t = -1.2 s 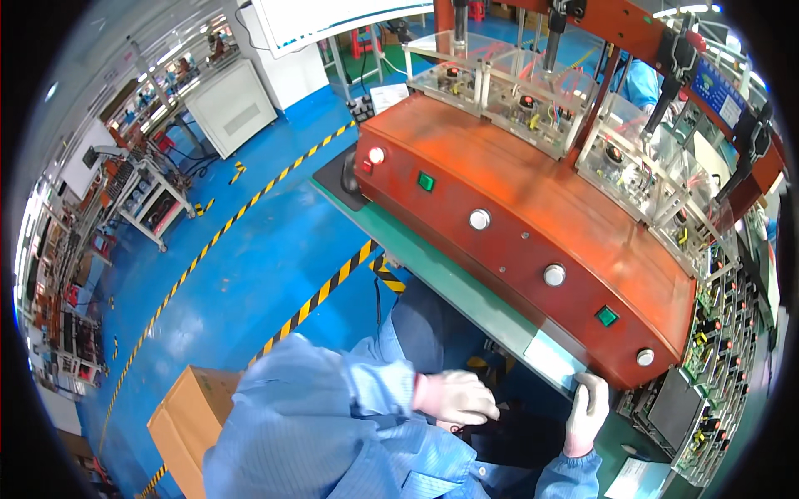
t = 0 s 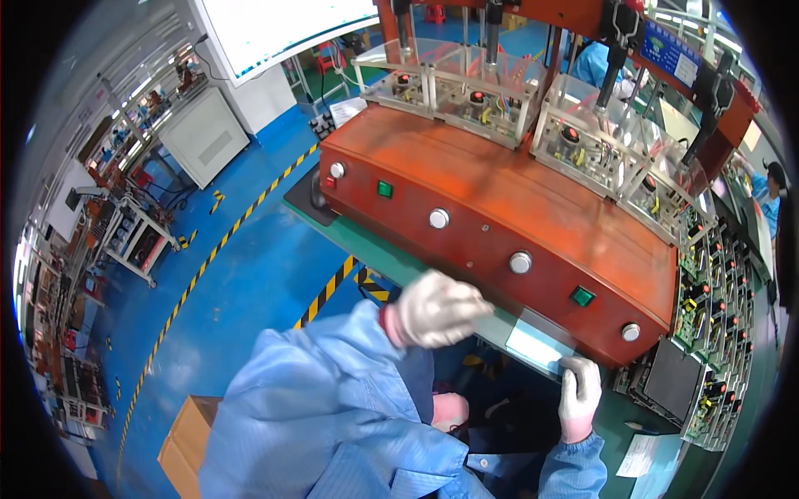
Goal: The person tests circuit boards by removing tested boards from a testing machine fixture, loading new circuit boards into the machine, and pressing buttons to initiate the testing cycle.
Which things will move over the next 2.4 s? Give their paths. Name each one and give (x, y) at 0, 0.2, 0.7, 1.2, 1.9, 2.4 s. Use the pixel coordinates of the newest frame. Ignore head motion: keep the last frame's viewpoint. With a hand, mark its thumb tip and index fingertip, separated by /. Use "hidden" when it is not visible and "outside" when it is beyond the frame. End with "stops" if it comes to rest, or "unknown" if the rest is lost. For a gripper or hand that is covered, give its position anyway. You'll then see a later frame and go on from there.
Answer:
left hand: (471, 317)/(482, 305) (498, 339)/(500, 330) (491, 325)/(486, 322) (516, 342)/(505, 344) (524, 350)/(512, 345) (522, 346)/(509, 342)
right hand: (565, 376)/(561, 365) (563, 375)/(559, 364) (553, 369)/(553, 359) (546, 366)/(545, 360) stops

